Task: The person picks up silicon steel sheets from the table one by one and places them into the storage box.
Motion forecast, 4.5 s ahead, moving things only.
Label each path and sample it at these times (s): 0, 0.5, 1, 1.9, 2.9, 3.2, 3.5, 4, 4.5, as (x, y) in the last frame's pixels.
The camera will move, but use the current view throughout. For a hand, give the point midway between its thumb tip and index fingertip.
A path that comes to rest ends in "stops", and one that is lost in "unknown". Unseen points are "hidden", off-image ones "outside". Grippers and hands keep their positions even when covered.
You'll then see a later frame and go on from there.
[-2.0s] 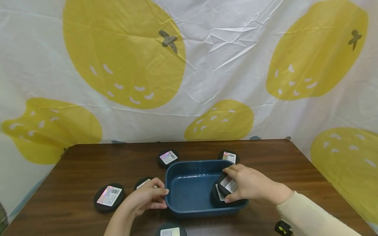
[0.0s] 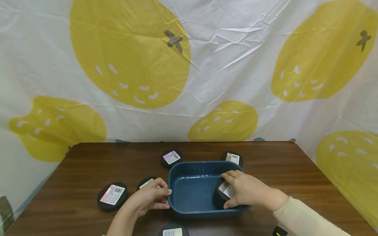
right hand: (217, 184) (217, 183) (220, 177) (235, 170) (244, 163) (245, 162) unknown

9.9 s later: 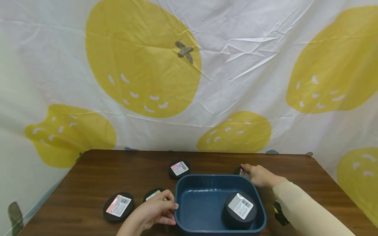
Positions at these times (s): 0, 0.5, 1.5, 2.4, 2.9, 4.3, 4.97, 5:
black round disc with label: (245, 174) (250, 174) (261, 173) (266, 172) (267, 173) (259, 179) (255, 180) (255, 181)
right hand: (234, 168) (240, 170) (249, 169) (255, 168) (255, 169) (247, 175) (243, 176) (243, 177)

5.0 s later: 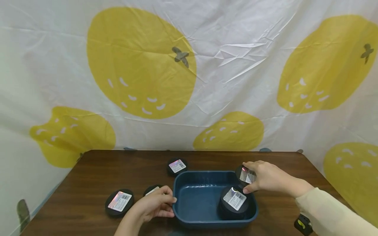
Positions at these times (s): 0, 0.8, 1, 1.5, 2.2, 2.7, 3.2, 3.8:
black round disc with label: (247, 176) (240, 184) (238, 189) (236, 192) stops
right hand: (236, 172) (229, 181) (227, 185) (225, 189) stops

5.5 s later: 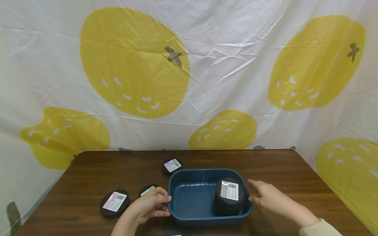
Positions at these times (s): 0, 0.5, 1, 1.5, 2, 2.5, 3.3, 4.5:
left hand: (168, 191) (168, 191) (169, 192) (169, 193) (168, 192) (168, 192) (164, 197) (128, 188)

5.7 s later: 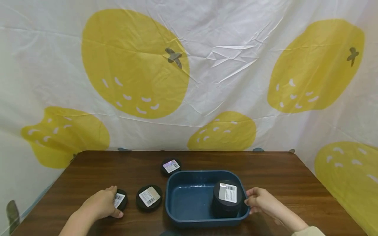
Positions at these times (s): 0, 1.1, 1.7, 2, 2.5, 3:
black round disc with label: (114, 201) (115, 202) (116, 199) (117, 198) (120, 196) (126, 192)
left hand: (123, 194) (124, 196) (124, 193) (125, 192) (128, 190) (133, 186)

